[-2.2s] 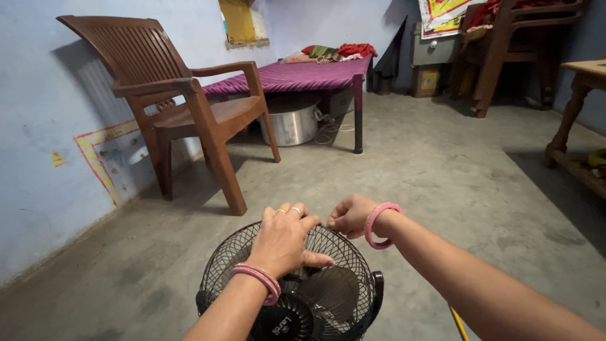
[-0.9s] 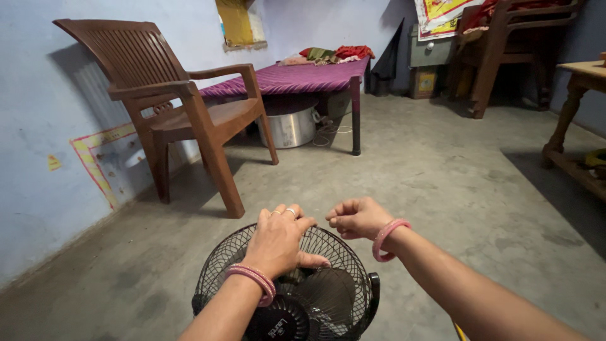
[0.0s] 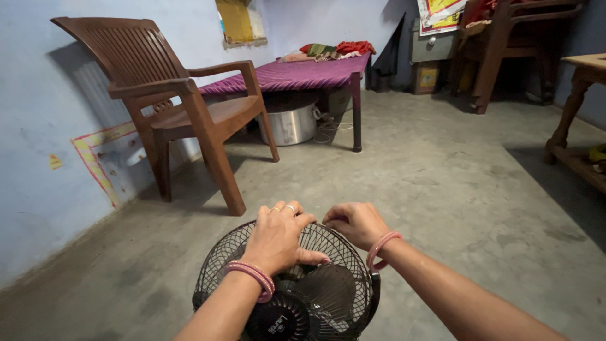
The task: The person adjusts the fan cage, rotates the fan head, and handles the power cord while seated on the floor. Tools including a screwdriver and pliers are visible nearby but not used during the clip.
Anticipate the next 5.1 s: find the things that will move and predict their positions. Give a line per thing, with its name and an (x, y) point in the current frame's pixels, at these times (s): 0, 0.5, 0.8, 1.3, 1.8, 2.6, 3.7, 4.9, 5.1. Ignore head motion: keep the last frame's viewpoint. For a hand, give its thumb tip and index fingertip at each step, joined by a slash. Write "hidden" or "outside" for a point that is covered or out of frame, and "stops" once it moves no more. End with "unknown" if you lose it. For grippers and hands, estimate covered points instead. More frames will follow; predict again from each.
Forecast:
right hand: (330, 225)/(327, 220) (332, 224)/(329, 220) (331, 226)/(329, 224) (330, 226)/(327, 222) (331, 227)/(327, 221) (333, 229)/(328, 226) (333, 232)/(328, 225) (337, 235)/(327, 213) (332, 237)/(324, 211)

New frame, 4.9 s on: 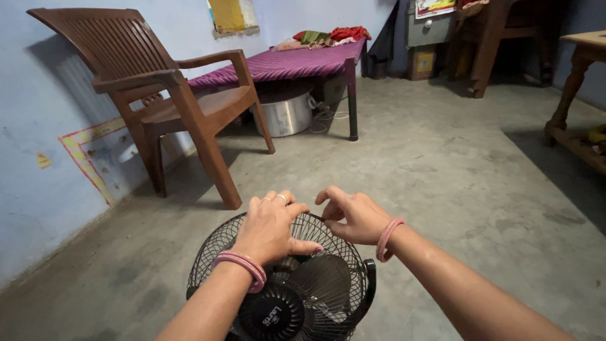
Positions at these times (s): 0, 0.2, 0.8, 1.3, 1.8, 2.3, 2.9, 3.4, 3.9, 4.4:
right hand: (331, 224)/(321, 202) (326, 227)/(318, 200) (326, 223)/(316, 201) (328, 216)/(322, 198) (327, 215)/(324, 198) (333, 218)/(323, 194) (328, 223)/(319, 190) (329, 221)/(312, 192) (342, 219)/(334, 199) (351, 242)/(351, 227)

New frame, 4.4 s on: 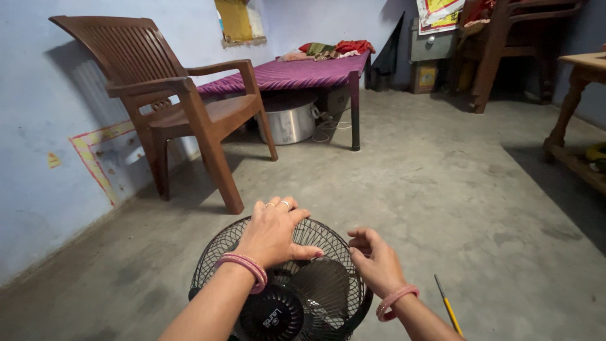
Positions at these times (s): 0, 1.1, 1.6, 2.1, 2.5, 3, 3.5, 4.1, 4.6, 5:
black table fan: (281, 288) (281, 296) (288, 292) (296, 294) (294, 295) (293, 293) (291, 294) (288, 292) (290, 290) (293, 289)
left hand: (320, 257)/(305, 216) (297, 250)/(272, 209) (185, 321)/(182, 314) (203, 332)/(213, 325) (233, 335)/(223, 318) outside/(222, 329) outside/(225, 339) outside/(224, 340) outside/(226, 340) outside/(233, 335)
right hand: (351, 249)/(352, 233) (351, 250)/(350, 239) (369, 307)/(377, 285) (352, 318)/(368, 286) (350, 320)/(367, 282) (353, 310)/(364, 269) (356, 300)/(361, 260) (355, 297)/(362, 266) (356, 308)/(357, 297) (355, 307)/(355, 300)

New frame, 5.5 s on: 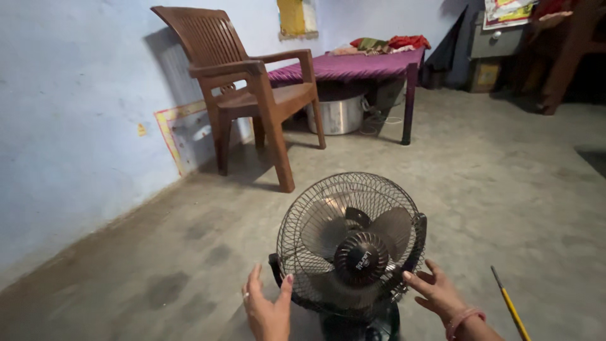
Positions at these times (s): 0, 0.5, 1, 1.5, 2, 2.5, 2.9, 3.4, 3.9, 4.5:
left hand: (294, 279)/(258, 266) (309, 266)/(270, 243) (305, 269)/(271, 246) (306, 269)/(270, 247) (309, 278)/(264, 258) (312, 290)/(267, 263) (307, 291)/(266, 262) (326, 297)/(285, 254) (360, 292)/(323, 239) (417, 300)/(394, 268)
right hand: (407, 273)/(426, 262) (402, 269)/(419, 254) (403, 267)/(421, 250) (411, 276)/(427, 253) (441, 295)/(458, 272) (464, 307)/(479, 280) (492, 306)/(503, 272) (489, 318)/(482, 269) outside/(469, 306) (531, 304)/(515, 287)

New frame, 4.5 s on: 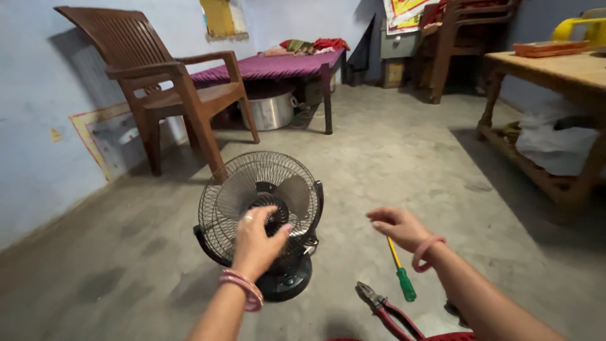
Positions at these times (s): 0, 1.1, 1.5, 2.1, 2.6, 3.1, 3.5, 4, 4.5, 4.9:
left hand: (288, 227)/(273, 209) (385, 257)/(383, 240) (413, 257)/(412, 245) (413, 253)/(412, 243) (350, 238)/(347, 234) (300, 262)/(302, 266) (274, 256)/(275, 262) (191, 236)/(189, 231) (195, 227)/(190, 220) (201, 225)/(196, 219)
right hand: (374, 225)/(368, 217) (464, 272)/(465, 268) (449, 268)/(455, 264) (441, 260)/(445, 263) (358, 248)/(357, 249) (305, 258)/(305, 262) (283, 258)/(281, 261) (326, 238)/(327, 238) (305, 209)/(304, 210) (268, 184)/(269, 186)

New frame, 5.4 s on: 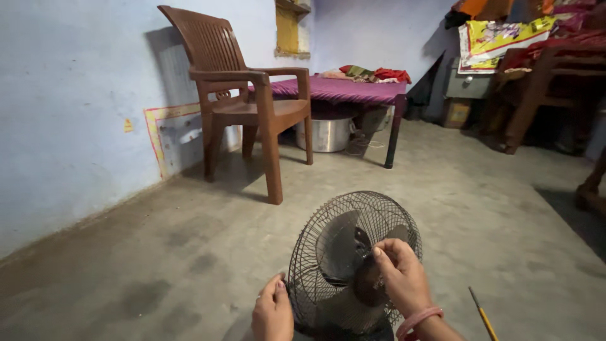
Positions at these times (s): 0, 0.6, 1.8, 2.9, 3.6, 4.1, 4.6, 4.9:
black table fan: (352, 270) (354, 273) (361, 279) (370, 276) (371, 277) (376, 274) stops
left hand: (280, 283)/(281, 276) (330, 311)/(266, 302) (297, 279)/(274, 276) (375, 325)/(372, 324) outside/(424, 340) outside/(413, 336) outside/(415, 335) outside/(417, 333)
right hand: (377, 250)/(377, 249) (437, 252)/(433, 253) (441, 255)/(438, 256) (434, 331)/(429, 336) (427, 331)/(424, 334) (420, 334)/(416, 337) stops

